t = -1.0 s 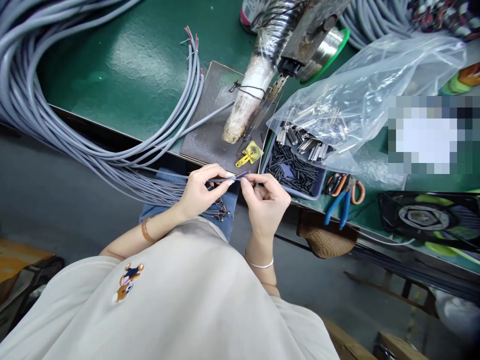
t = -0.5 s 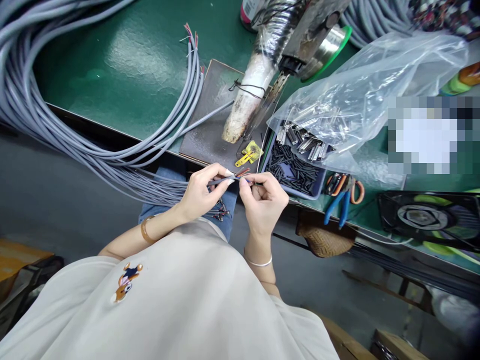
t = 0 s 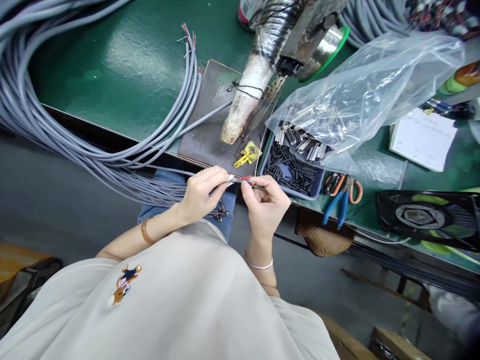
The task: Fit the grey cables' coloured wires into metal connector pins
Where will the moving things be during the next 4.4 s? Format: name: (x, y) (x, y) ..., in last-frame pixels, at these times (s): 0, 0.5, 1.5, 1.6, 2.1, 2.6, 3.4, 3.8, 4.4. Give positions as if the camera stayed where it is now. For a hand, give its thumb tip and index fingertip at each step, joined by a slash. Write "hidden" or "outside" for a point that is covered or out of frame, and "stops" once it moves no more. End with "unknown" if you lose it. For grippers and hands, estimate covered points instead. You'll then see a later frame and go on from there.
grey cable with coloured wires: (231, 180) (234, 185) (228, 183) (227, 183) (228, 190) (216, 169) (210, 168) (212, 168) (230, 177)
metal multi-pin connector: hidden hidden hidden hidden hidden hidden hidden (299, 160) (246, 181)
left hand: (230, 183)/(234, 185) (231, 187)/(234, 191) (240, 190)/(228, 182) (238, 187)/(226, 180) (235, 195)/(226, 191) (223, 175)/(212, 173) (218, 174)/(208, 170) (221, 173)/(210, 170) (240, 182)/(230, 180)
right hand: (243, 181)/(242, 182) (244, 186)/(243, 185) (239, 183)/(238, 191) (235, 185)/(236, 195) (304, 191)/(305, 189) (287, 193)/(292, 197) (313, 153)/(311, 155) (304, 163)/(310, 168) (257, 174)/(263, 180)

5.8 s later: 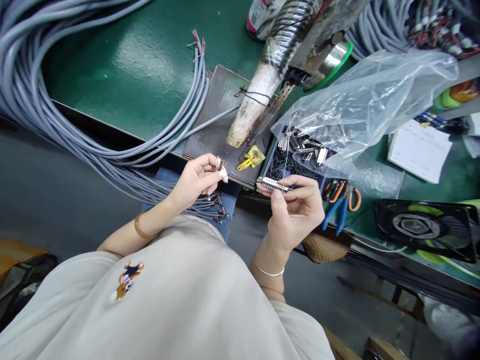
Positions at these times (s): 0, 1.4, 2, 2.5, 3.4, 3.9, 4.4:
grey cable with coloured wires: (222, 169) (229, 169) (233, 178) (230, 172) (230, 159) stops
metal multi-pin connector: (274, 186) (251, 168) (253, 174) (249, 170) (244, 162) stops
left hand: (231, 174)/(218, 172) (238, 173)/(227, 172) (243, 188)/(231, 182) (237, 177)/(227, 175) (240, 163)/(226, 163) stops
right hand: (274, 186)/(280, 202) (257, 179)/(257, 181) (263, 179)/(265, 184) (259, 179)/(260, 183) (251, 173)/(252, 178) stops

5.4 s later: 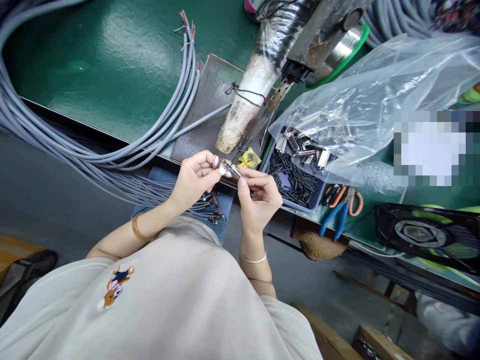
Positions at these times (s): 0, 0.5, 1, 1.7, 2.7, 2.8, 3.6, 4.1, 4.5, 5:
right hand: (240, 180)/(241, 184) (239, 181)/(240, 185) (239, 181)/(240, 186) (238, 180)/(240, 185) (239, 177)/(240, 181) (237, 177)/(239, 179) (234, 174)/(235, 176) (272, 189)/(272, 183) (237, 183)/(237, 185) (239, 178)/(240, 182)

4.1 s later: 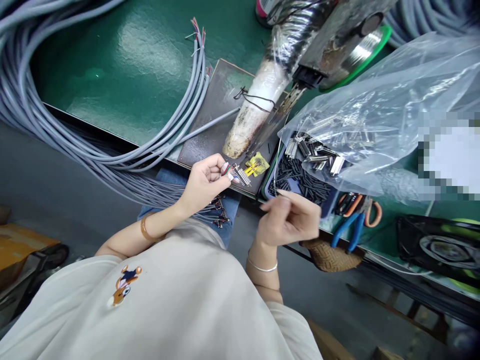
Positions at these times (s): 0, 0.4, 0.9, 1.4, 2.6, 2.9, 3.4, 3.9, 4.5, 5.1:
grey cable with coloured wires: (226, 171) (227, 172) (228, 169) (228, 168) (222, 187) (218, 186) (220, 176) stops
metal multi-pin connector: (242, 176) (241, 176) (242, 172) (244, 173) (237, 184) (233, 179) (236, 170) (236, 168) (235, 171) (236, 167)
left hand: (236, 178)/(224, 177) (235, 179)/(225, 177) (238, 174)/(226, 173) (237, 174)/(226, 174) (236, 197)/(225, 188) (234, 189)/(225, 184) (235, 177)/(229, 174) (235, 174)/(230, 172) (235, 177)/(225, 174) (234, 176)/(229, 173)
right hand: (280, 196)/(280, 190) (243, 188)/(244, 190) (246, 184)/(247, 187) (243, 183)/(243, 188) (243, 190)/(246, 194) (240, 191)/(240, 190) (240, 184)/(240, 189) (239, 180)/(240, 185) stops

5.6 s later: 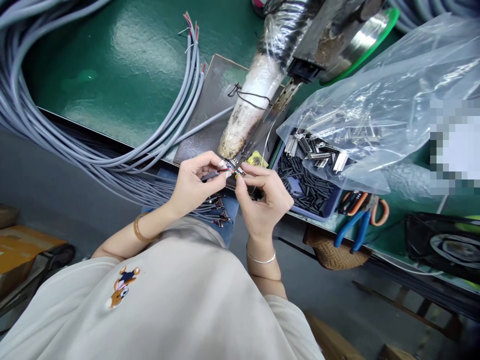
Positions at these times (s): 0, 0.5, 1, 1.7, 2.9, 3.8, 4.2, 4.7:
grey cable with coloured wires: (216, 173) (222, 176) (210, 191) (216, 180) (220, 170) stops
metal multi-pin connector: (235, 168) (232, 175) (225, 186) (225, 179) (233, 170) (233, 172) (235, 170) (237, 169)
left hand: (234, 175)/(226, 173) (229, 184)/(223, 173) (207, 195)/(207, 190) (227, 186)/(215, 182) (230, 173)/(222, 171) stops
right hand: (239, 179)/(238, 184) (238, 185)/(237, 190) (287, 216)/(315, 214) (234, 193)/(230, 191) (239, 182)/(240, 187) (239, 184)/(239, 191) (239, 181)/(237, 186) (239, 180)/(238, 189)

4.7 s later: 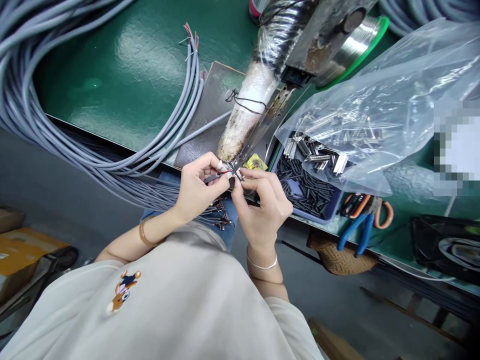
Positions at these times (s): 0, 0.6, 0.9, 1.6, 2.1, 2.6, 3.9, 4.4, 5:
grey cable with coloured wires: (218, 174) (219, 191) (216, 199) (208, 197) (206, 195) (206, 201) (221, 173) stops
metal multi-pin connector: (235, 172) (236, 193) (235, 200) (219, 193) (218, 188) (217, 195) (235, 174) stops
left hand: (231, 176)/(222, 176) (232, 198)/(219, 193) (225, 206)/(216, 198) (211, 199)/(208, 194) (201, 196)/(202, 195) (203, 207)/(202, 202) (233, 178)/(220, 176) (233, 182)/(218, 178) (232, 176)/(220, 176)
right hand: (238, 182)/(236, 191) (239, 211)/(242, 216) (236, 200)/(240, 205) (263, 205)/(268, 202) (221, 206)/(219, 209) (221, 210)/(218, 217) (239, 186)/(239, 191) (237, 190)/(237, 195) (237, 185)/(236, 189)

